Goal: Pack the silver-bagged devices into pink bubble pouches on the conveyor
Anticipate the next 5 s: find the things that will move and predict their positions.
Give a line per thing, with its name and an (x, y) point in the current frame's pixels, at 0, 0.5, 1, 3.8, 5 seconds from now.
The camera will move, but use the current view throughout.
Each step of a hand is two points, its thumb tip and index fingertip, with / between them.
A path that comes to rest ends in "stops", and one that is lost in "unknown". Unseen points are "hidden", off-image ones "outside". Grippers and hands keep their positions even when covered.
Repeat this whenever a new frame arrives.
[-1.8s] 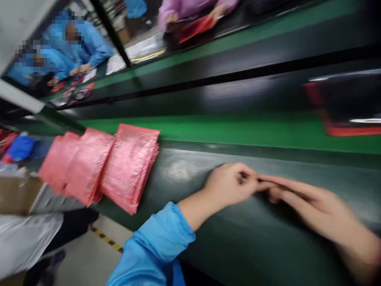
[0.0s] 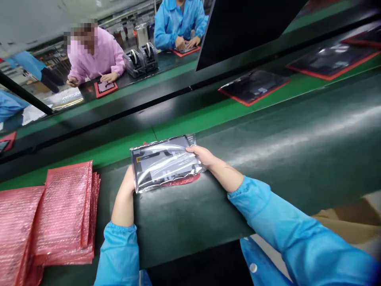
silver-bagged device: (166, 163) (182, 137) (187, 142) (172, 182) (172, 166)
pink bubble pouch: (182, 180) (68, 139) (107, 154) (162, 148) (161, 147)
left hand: (151, 166)/(146, 168) (94, 173)/(92, 165) (115, 165)/(115, 158) (157, 177)/(157, 178) (158, 172)/(155, 174)

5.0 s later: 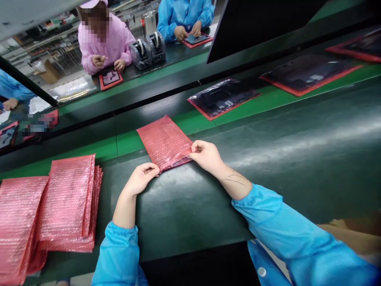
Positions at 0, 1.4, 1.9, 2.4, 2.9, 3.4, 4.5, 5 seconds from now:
pink bubble pouch: (165, 143) (66, 194) stops
silver-bagged device: (223, 97) (223, 97) (193, 100) (160, 145) (178, 138) (176, 146) (178, 157) (160, 164)
pink bubble pouch: (217, 114) (217, 114) (195, 114) (155, 169) (82, 154) (121, 153) (136, 141) (128, 142)
left hand: (160, 169)/(157, 171) (162, 166)/(165, 164) (163, 164)/(165, 164) (123, 155)/(140, 156) (105, 169)/(94, 168) (131, 166)/(132, 164) (138, 166)/(136, 166) (131, 161)/(124, 171)
right hand: (187, 155)/(193, 154) (185, 137)/(188, 137) (210, 98)/(222, 92) (183, 139)/(184, 143) (197, 137)/(200, 125) (201, 140)/(203, 133) (203, 145)/(206, 141) (179, 153)/(184, 151)

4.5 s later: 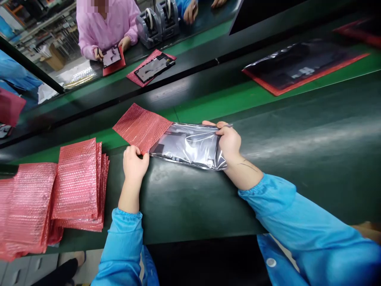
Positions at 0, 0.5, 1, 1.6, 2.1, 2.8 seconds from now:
silver-bagged device: (188, 146) (167, 154) (172, 158) (177, 162) (175, 159) (153, 174)
pink bubble pouch: (142, 128) (133, 129) (167, 134) (161, 120) (166, 130) (146, 143)
left hand: (144, 155)/(142, 155) (136, 150)/(130, 159) (152, 169)/(144, 175) (156, 166)/(152, 170) (158, 162)/(153, 164) (130, 161)/(120, 147)
right hand: (216, 133)/(221, 128) (189, 141)/(194, 140) (207, 148)/(215, 146) (195, 154)/(198, 155) (186, 150)/(194, 141) (183, 160)/(182, 153)

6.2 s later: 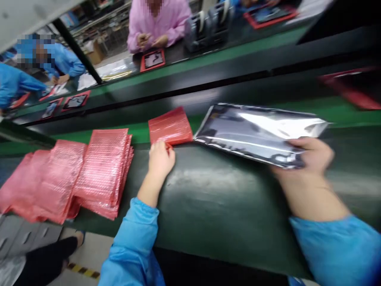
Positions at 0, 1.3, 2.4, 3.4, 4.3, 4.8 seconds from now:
silver-bagged device: hidden (289, 135) (245, 154) (257, 147) (235, 169) (235, 167)
pink bubble pouch: (170, 128) (176, 145) (172, 127) (178, 132) (204, 109) (217, 137)
left hand: (171, 150)/(170, 150) (164, 145)/(162, 138) (170, 153)/(176, 142) (196, 151)/(186, 162) (187, 169)/(173, 169) (184, 165)/(167, 168)

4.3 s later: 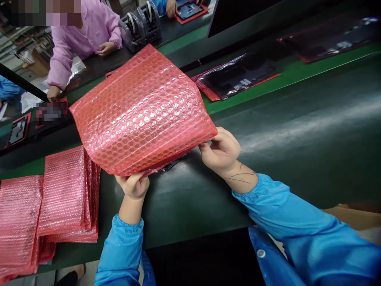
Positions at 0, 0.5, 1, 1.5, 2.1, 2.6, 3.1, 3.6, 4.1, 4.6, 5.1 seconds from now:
silver-bagged device: (167, 167) (169, 164) (170, 161) (168, 158) hidden hidden hidden hidden hidden hidden hidden
pink bubble pouch: (143, 115) (161, 137) (146, 114) (160, 129) (157, 136) (152, 148) (57, 201) (61, 191) stops
silver-bagged device: (237, 75) (237, 75) (237, 75) (237, 75) (237, 75) (237, 75) (237, 75) (237, 75) (174, 97) (147, 147) (181, 126)
pink bubble pouch: (210, 92) (210, 92) (210, 92) (210, 92) (210, 92) (210, 92) (210, 92) (210, 92) (161, 113) (114, 142) (125, 138)
left hand: (146, 172)/(137, 175) (141, 170)/(130, 176) (145, 162)/(142, 166) (151, 159)/(147, 162) (146, 151)/(143, 151) (138, 169)/(137, 157) (27, 219)/(26, 211) (149, 157)/(150, 152) (146, 153)/(148, 152) (162, 161)/(159, 155) (135, 160)/(137, 152)
right hand: (195, 143)/(201, 143) (198, 149)/(204, 148) (186, 150)/(186, 149) (178, 154)/(183, 142) (178, 159)/(182, 152) (173, 164)/(175, 156) (168, 166)/(173, 162) (173, 145)/(174, 142) (187, 94)/(197, 90) (175, 137)/(178, 140) (213, 119)/(200, 107)

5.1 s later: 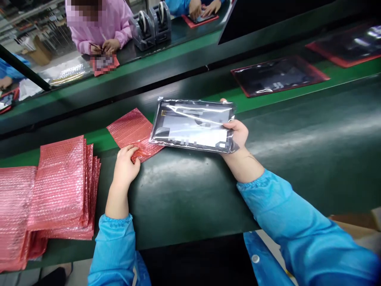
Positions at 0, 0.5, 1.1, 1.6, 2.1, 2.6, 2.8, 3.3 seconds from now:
silver-bagged device: (193, 126) (179, 164) (173, 155) (174, 153) (183, 146) (199, 151) (214, 155) (181, 161)
pink bubble pouch: (135, 133) (135, 133) (133, 127) (131, 130) (132, 135) (163, 124) (159, 97) (168, 125)
left hand: (137, 158)/(140, 150) (132, 155)/(132, 152) (135, 153)/(137, 150) (133, 156)/(135, 153) (150, 153)/(148, 162) (147, 167)/(136, 176) (151, 167)/(142, 174) (152, 166)/(148, 170)
right hand: (222, 123)/(208, 109) (197, 147)/(188, 134) (197, 144)/(195, 132) (196, 144)/(196, 131) (202, 132)/(201, 128) (190, 153)/(205, 145) (201, 146)/(208, 144) (187, 159)/(190, 159)

